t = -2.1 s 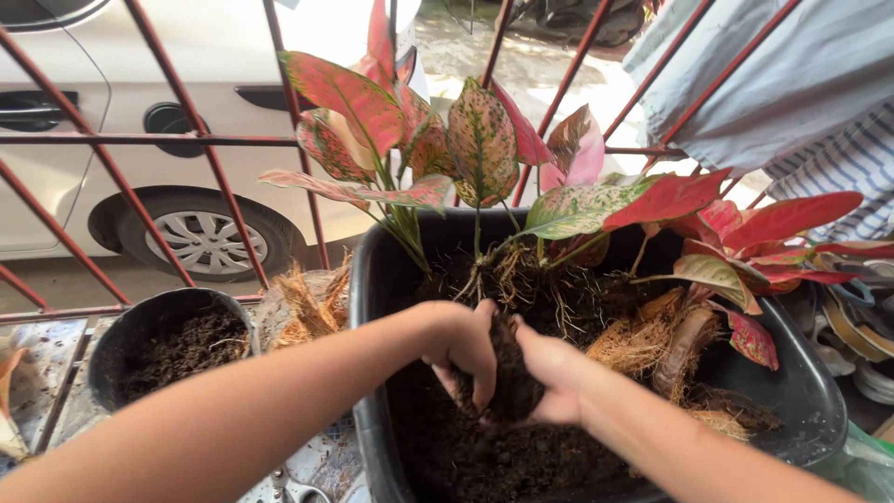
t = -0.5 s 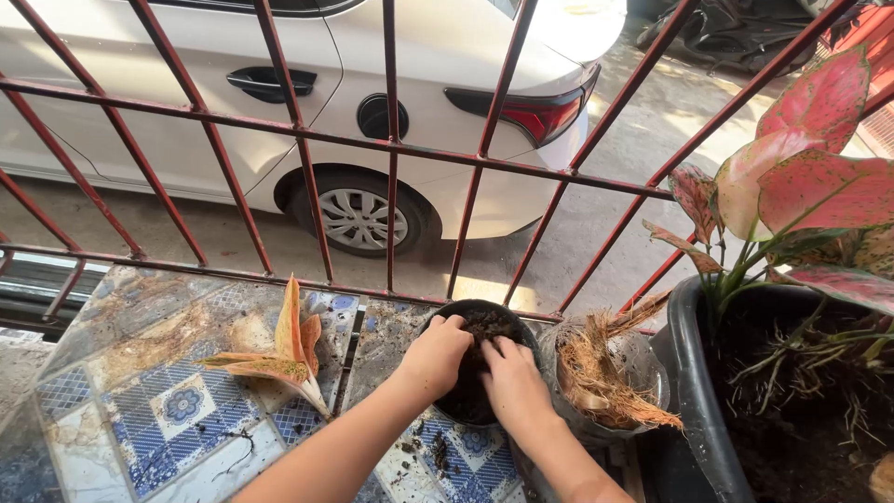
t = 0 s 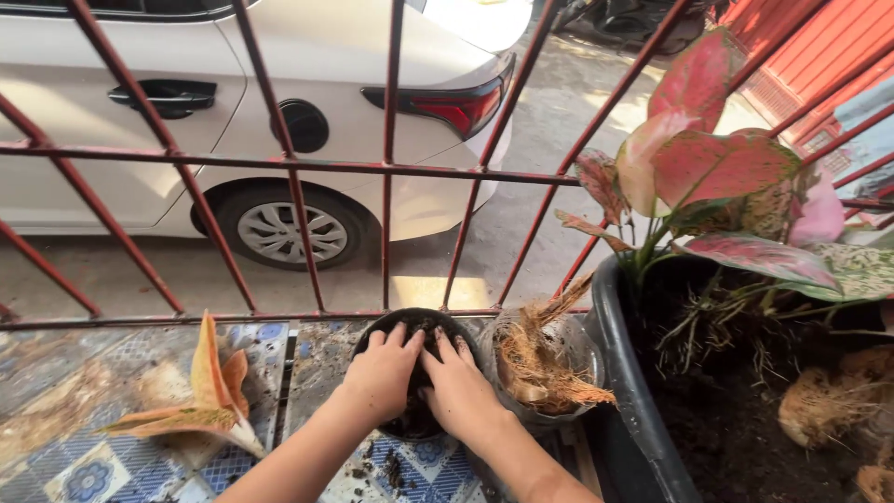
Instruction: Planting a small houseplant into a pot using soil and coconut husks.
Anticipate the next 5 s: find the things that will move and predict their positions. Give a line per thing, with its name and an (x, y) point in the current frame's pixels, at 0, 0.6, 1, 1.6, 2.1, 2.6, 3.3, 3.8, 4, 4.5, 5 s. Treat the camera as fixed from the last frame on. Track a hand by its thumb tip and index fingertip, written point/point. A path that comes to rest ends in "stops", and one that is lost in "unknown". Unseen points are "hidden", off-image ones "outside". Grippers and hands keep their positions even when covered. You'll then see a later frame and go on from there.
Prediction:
handful of dark soil: hidden hidden hidden hidden hidden hidden (693, 429) (772, 355) (803, 326) (531, 320) (442, 356)
left hand: (406, 386)/(421, 326) (675, 349)/(669, 309) (650, 439)/(638, 418) (611, 486)/(598, 471) (657, 479)/(637, 436) outside/(593, 499) (709, 495)/(633, 399) (801, 416)/(734, 327) (824, 395)/(755, 295) (535, 371)/(496, 272) (431, 414)/(434, 319)
right hand: (429, 390)/(422, 341) (672, 317)/(662, 318) (663, 426)/(667, 381) (659, 486)/(634, 420) (709, 438)/(689, 404) (742, 473)/(751, 408) (700, 444)/(672, 406) (769, 361)/(732, 326) (800, 332)/(753, 298) (514, 320)/(495, 286) (422, 373)/(434, 323)

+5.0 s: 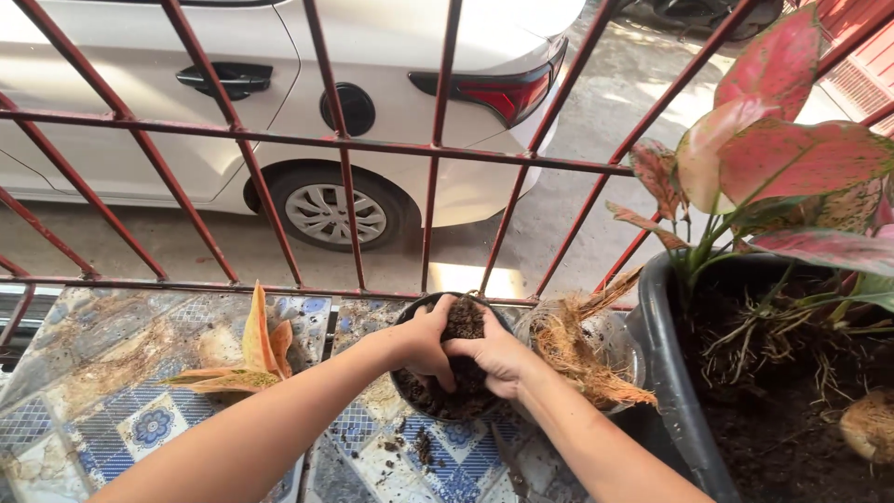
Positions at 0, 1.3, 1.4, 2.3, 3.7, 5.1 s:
left hand: (451, 389)/(459, 300) (441, 352)/(449, 354) (437, 346)/(451, 347) (423, 342)/(439, 320) (417, 357)/(440, 326) (644, 490)/(637, 407)
right hand: (444, 349)/(458, 303) (479, 345)/(474, 329) (481, 342)/(480, 321) (465, 362)/(459, 349) (476, 360)/(488, 360) (675, 448)/(669, 388)

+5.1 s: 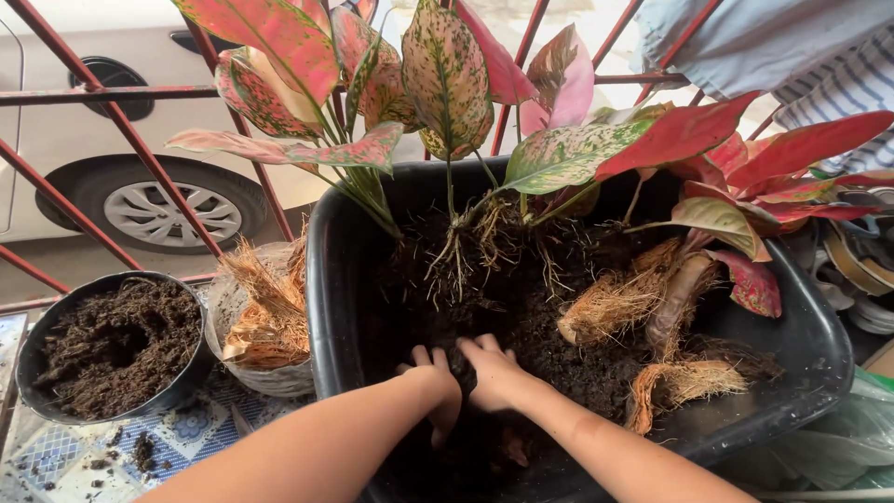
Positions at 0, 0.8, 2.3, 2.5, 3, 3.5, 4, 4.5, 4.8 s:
handful of dark soil: hidden (470, 373) (132, 310) hidden hidden hidden hidden hidden hidden
left hand: (434, 445)/(444, 361) (459, 441)/(439, 361) (97, 323)/(120, 310) (123, 354)/(140, 344) (98, 340)/(123, 329) (79, 361)/(100, 336) (65, 380)/(82, 344) (97, 391)/(116, 346) (79, 393)/(89, 349)
right hand: (458, 396)/(462, 336) (456, 400)/(445, 367) (150, 319)/(146, 299) (155, 343)/(146, 324) (168, 347)/(166, 307) (151, 355)/(145, 326) (134, 363)/(149, 340) (123, 377)/(171, 359) (125, 372)/(175, 362)

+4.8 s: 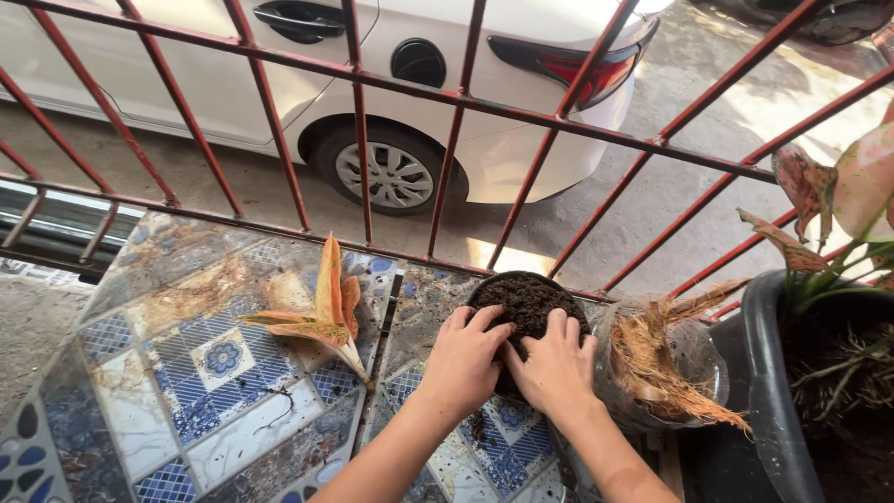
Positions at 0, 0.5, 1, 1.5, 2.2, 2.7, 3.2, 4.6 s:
small plant with orange-yellow leaves: (326, 316) (326, 316) (326, 311) (460, 252) (567, 298) (555, 306) (543, 323) (534, 308)
left hand: (490, 360)/(507, 327) (360, 382)/(337, 392) (358, 354)/(338, 355) (486, 318)/(480, 296) (543, 323)/(544, 303) (537, 335)/(535, 308) (525, 350)/(535, 312) (518, 344)/(526, 308)
right hand: (503, 350)/(524, 352) (527, 336)/(542, 339) (548, 350)/(549, 341) (559, 348)/(560, 334) (552, 344)/(565, 326) (548, 342)/(565, 313) (595, 344)/(568, 326) (538, 352)/(537, 326)

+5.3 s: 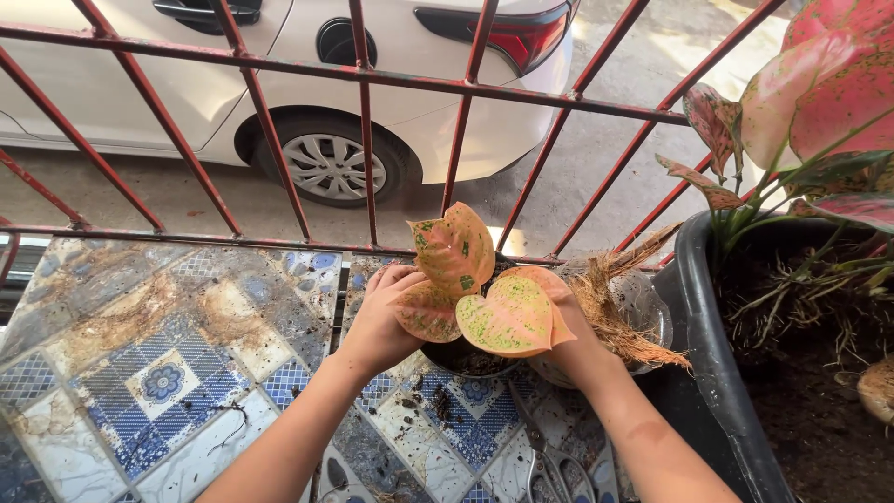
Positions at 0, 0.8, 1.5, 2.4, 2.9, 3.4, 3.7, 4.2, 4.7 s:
left hand: (446, 327)/(451, 285) (447, 311)/(455, 285) (440, 331)/(444, 297) (446, 344)/(450, 314) (453, 301)/(458, 276) (464, 307)/(469, 278) (439, 316)/(447, 283) (460, 358)/(452, 332) (482, 386)/(477, 341)
right hand: (519, 298)/(507, 278) (516, 277)/(499, 277) (502, 321)/(494, 300) (500, 331)/(497, 308) (529, 283)/(509, 275) (529, 287)/(506, 279) (513, 310)/(503, 295) (510, 354)/(494, 319) (521, 351)/(510, 330)

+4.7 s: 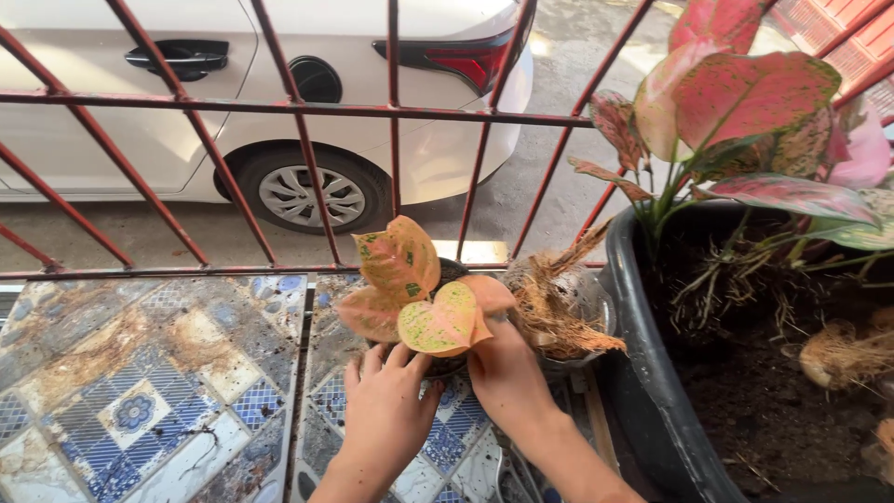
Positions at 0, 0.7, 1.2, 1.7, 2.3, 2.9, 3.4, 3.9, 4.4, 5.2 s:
handful of dark soil: hidden hidden hidden hidden hidden hidden hidden hidden (713, 375) (763, 348)
left hand: (441, 388)/(435, 345) (712, 376)/(703, 360) (610, 421)/(598, 406) (630, 474)/(622, 459) (619, 466)/(614, 453) (633, 447)/(630, 427) (656, 374)/(640, 343) (649, 418)/(626, 393) (683, 396)/(655, 355) (761, 365)/(770, 306)
right hand: (476, 351)/(465, 332) (749, 381)/(734, 350) (718, 412)/(715, 370) (732, 465)/(735, 455) (814, 417)/(807, 418) (685, 425)/(676, 425) (735, 358)/(723, 335) (683, 462)/(649, 409) (721, 354)/(682, 352) (749, 315)/(731, 319)

